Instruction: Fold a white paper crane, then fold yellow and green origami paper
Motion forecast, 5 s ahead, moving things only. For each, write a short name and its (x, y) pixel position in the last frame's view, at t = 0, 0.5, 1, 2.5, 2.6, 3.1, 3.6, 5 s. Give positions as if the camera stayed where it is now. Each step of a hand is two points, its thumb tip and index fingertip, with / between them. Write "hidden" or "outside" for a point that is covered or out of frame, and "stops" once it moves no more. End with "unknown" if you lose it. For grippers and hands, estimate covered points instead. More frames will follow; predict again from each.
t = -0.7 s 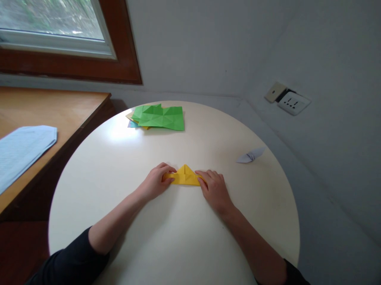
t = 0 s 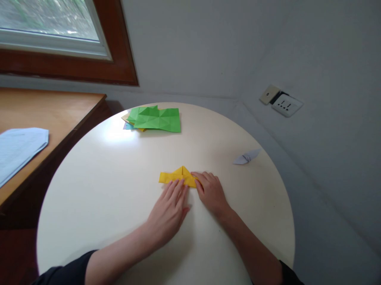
folded yellow origami paper: (182, 177) (183, 177) (185, 178) (184, 173) (184, 173) (186, 175) (186, 181) (181, 188)
left hand: (187, 203)/(187, 188) (189, 206)/(185, 184) (178, 189)/(180, 180) (167, 174)/(172, 171) (168, 175)/(171, 171) (173, 180)/(175, 174) (178, 186)/(185, 177) (181, 187)/(183, 171)
right hand: (197, 180)/(191, 175) (198, 180)/(190, 174) (205, 182)/(194, 175) (204, 177)/(201, 164) (205, 177)/(202, 164) (205, 177)/(204, 162) (198, 182)/(197, 168) (194, 187)/(182, 177)

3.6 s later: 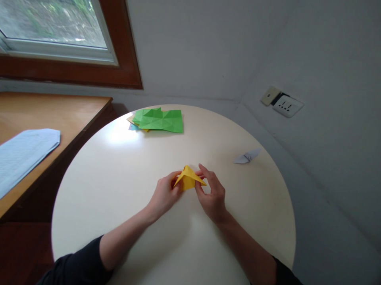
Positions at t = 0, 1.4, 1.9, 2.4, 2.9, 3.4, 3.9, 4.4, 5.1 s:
folded yellow origami paper: (189, 177) (184, 185) (183, 185) (183, 184) (186, 184) (187, 187) (188, 186) (189, 186) (192, 189)
right hand: (200, 179)/(199, 164) (196, 183)/(185, 173) (196, 185)/(185, 174) (195, 182)/(185, 174) (198, 184)/(185, 175) (199, 185)/(183, 179) (200, 186)/(184, 179) (198, 183)/(186, 175) (195, 182)/(186, 175)

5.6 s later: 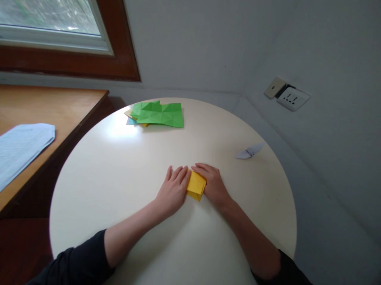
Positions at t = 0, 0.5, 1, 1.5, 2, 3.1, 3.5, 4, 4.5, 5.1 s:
folded yellow origami paper: (195, 184) (196, 184) (196, 185) (196, 184) (196, 183) (192, 185) (193, 183) (193, 183) (191, 184) (184, 174)
left hand: (183, 186)/(190, 172) (184, 186)/(192, 171) (184, 187)/(192, 172) (189, 188)/(191, 170) (187, 188)/(189, 171) (188, 186)/(191, 165) (192, 186)/(197, 176) (186, 188)/(193, 182) (191, 183)/(196, 181) (186, 179)/(190, 173)
right hand: (200, 176)/(190, 169) (204, 178)/(196, 176) (203, 177)/(196, 176) (206, 179)/(197, 178) (207, 177)/(198, 173) (191, 178)/(191, 164) (193, 178)/(190, 168) (194, 176)/(190, 168) (194, 178)/(189, 167) (200, 173)/(194, 161)

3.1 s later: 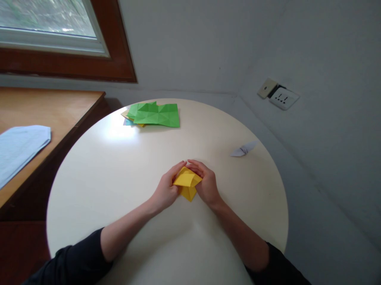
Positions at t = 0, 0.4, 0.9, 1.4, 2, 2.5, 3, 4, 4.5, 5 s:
folded yellow origami paper: (188, 182) (189, 180) (190, 180) (188, 181) (180, 172) (183, 173) (185, 173) (189, 168) (187, 168) (183, 170)
left hand: (184, 183)/(187, 163) (188, 183)/(193, 173) (182, 185)/(189, 179) (187, 180)/(192, 178) (182, 176)/(186, 170) (182, 174)/(186, 174) (182, 173)/(186, 180) (176, 171)/(173, 173) (173, 166)/(172, 170) (169, 164)/(167, 170)
right hand: (187, 176)/(187, 162) (189, 175)/(186, 166) (190, 174)/(186, 166) (190, 176)/(185, 165) (196, 171)/(190, 160) (191, 170)/(189, 175) (192, 169)/(191, 171) (200, 167)/(200, 167) (199, 169)/(199, 168) (194, 170)/(194, 171)

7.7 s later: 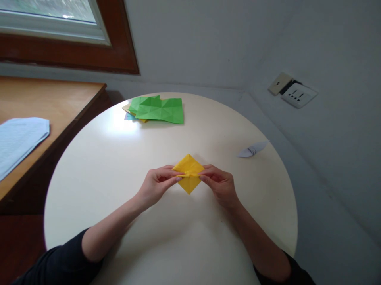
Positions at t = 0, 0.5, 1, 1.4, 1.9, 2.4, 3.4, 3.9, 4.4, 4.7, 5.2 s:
folded yellow origami paper: (189, 173) (188, 175) (189, 177) (189, 177) (186, 184) (185, 184) (181, 186) (182, 186) (183, 189) (186, 188) (187, 185)
left hand: (183, 177)/(185, 177) (182, 173)/(177, 179) (181, 173)/(169, 181) (181, 172)/(168, 181) (183, 173)/(182, 168) (186, 176)/(183, 176) (185, 177)/(174, 182) (185, 177)/(175, 184) (183, 176)/(183, 183) (186, 179)/(186, 181) (184, 183)/(180, 177)
right hand: (199, 176)/(199, 176) (198, 172)/(200, 176) (200, 171)/(203, 177) (199, 172)/(203, 179) (195, 181)/(200, 186) (194, 181)/(199, 180) (192, 181)/(201, 182) (189, 184)/(194, 177) (183, 188)/(185, 172) (186, 187)/(189, 172) (188, 188)/(191, 174)

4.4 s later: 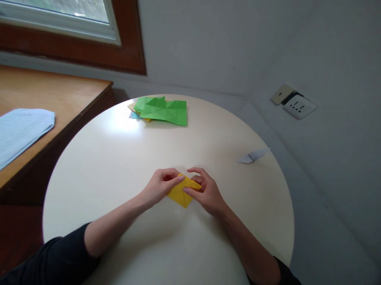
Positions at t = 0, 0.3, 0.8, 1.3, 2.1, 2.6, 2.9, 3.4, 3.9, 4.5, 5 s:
folded yellow origami paper: (184, 189) (188, 189) (189, 186) (188, 181) (190, 186) (192, 185) (190, 187) (186, 186) (193, 181) (185, 174) (192, 174)
left hand: (186, 176)/(184, 184) (188, 179)/(188, 181) (186, 183)/(183, 177) (184, 184)/(184, 185) (187, 186)/(184, 176) (188, 180)/(182, 177) (192, 183)/(187, 181) (190, 181)/(184, 175) (184, 190)/(195, 179) (183, 176)/(185, 179) (186, 175)/(192, 175)
right hand: (184, 189)/(187, 173) (188, 187)/(191, 173) (189, 188)/(194, 175) (194, 188)/(199, 184) (197, 183)/(199, 183) (200, 178)/(203, 180) (197, 180)/(200, 180) (189, 181)/(193, 169) (196, 175)/(197, 175) (203, 170)/(194, 175) (199, 174)/(197, 178)

